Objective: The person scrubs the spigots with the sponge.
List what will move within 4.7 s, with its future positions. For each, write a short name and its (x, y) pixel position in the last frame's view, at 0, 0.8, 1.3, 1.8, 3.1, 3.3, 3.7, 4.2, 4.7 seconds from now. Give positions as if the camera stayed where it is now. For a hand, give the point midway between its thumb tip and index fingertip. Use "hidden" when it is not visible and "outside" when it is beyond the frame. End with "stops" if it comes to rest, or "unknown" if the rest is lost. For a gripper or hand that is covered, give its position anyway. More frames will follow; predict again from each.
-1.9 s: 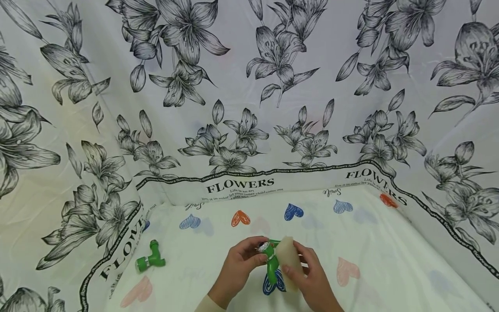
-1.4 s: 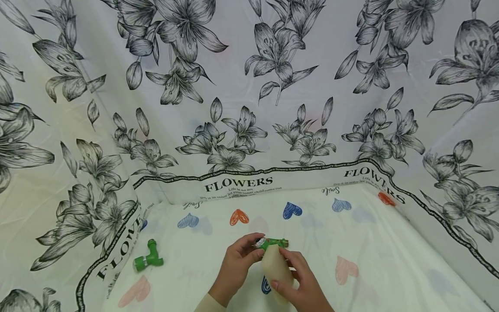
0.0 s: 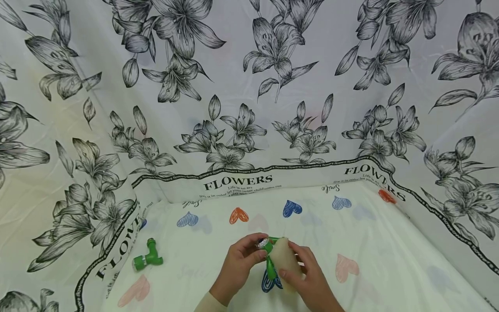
beige sponge: (285, 260) (281, 260) (289, 254) (286, 258) (289, 254) (297, 248) (289, 253) (286, 259) (283, 261)
green spigot: (270, 261) (267, 255) (271, 260) (270, 260) (271, 255) (275, 257) (271, 255) (268, 253) (265, 251)
right hand: (277, 255) (274, 256) (282, 250) (279, 254) (282, 250) (290, 246) (282, 250) (279, 254) (276, 258)

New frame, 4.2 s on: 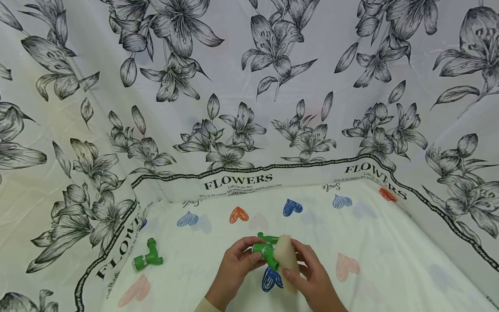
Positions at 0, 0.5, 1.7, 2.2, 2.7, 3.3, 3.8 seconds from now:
left hand: (257, 247) (255, 245) (255, 244) (270, 260) (271, 265) (271, 264) (268, 261)

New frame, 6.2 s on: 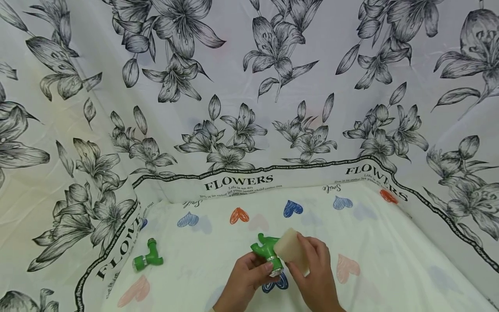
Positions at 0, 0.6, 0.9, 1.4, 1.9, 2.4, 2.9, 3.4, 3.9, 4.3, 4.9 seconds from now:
beige sponge: (290, 249) (298, 247) (287, 252) (297, 247) (288, 252) (277, 269) (285, 264) (275, 270) (282, 268) (281, 265) (272, 271)
green spigot: (267, 252) (266, 255) (265, 254) (267, 254) (264, 254) (263, 243) (269, 247) (264, 242) (267, 247) (266, 246) (260, 245)
left hand: (268, 258) (268, 262) (269, 262) (269, 262) (267, 261) (259, 252) (263, 258) (260, 254) (262, 256) (263, 258) (258, 256)
right hand: (288, 252) (296, 250) (287, 255) (296, 251) (286, 256) (269, 267) (276, 255) (267, 266) (271, 261) (272, 258) (265, 266)

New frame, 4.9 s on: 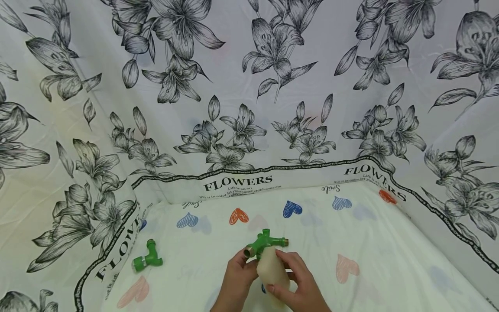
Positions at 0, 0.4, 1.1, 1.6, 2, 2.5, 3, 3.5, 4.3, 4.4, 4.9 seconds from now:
beige sponge: (272, 270) (281, 265) (273, 273) (274, 271) (283, 267) (273, 274) (277, 264) (283, 255) (277, 264) (278, 260) (284, 254)
left hand: (258, 257) (259, 254) (258, 253) (259, 254) (264, 256) (257, 251) stops
right hand: (265, 266) (274, 256) (266, 265) (267, 263) (275, 257) (268, 267) (271, 260) (278, 250) (271, 259) (273, 256) (279, 251)

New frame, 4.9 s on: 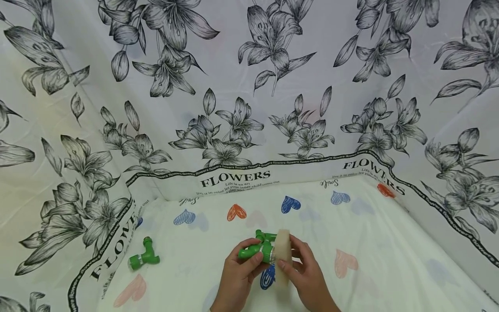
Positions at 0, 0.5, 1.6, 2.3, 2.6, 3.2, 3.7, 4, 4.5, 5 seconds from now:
beige sponge: (282, 251) (271, 262) (270, 263) (275, 264) (285, 265) (290, 261) (304, 253) (315, 252) (323, 253) (318, 255)
green spigot: (254, 251) (247, 250) (244, 251) (206, 225) (184, 233) (178, 242) stops
left hand: (256, 246) (252, 244) (250, 245) (202, 226) (176, 236) (172, 243) (217, 225) (245, 225) (264, 237) (257, 239)
right hand: (277, 248) (265, 258) (265, 257) (269, 259) (277, 259) (283, 256) (298, 248) (310, 246) (318, 246) (313, 249)

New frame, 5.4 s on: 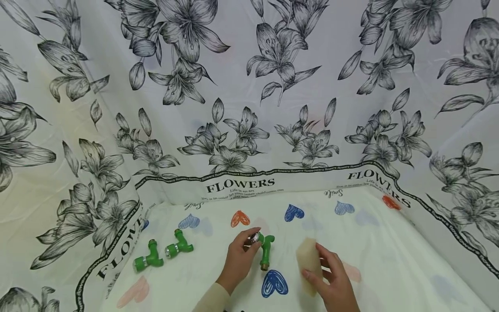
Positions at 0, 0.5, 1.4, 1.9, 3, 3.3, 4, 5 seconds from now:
beige sponge: (309, 262) (281, 268) (295, 260) (275, 276) (291, 263) (292, 261) (272, 277) (295, 261)
green spigot: (266, 248) (269, 243) (276, 263) (274, 248) (271, 263) (272, 263) (272, 248) (276, 263)
left hand: (256, 236) (263, 236) (268, 246) (265, 242) (265, 246) (266, 245) (262, 242) (268, 247)
right hand: (303, 256) (274, 262) (287, 254) (268, 271) (283, 259) (286, 257) (263, 274) (289, 257)

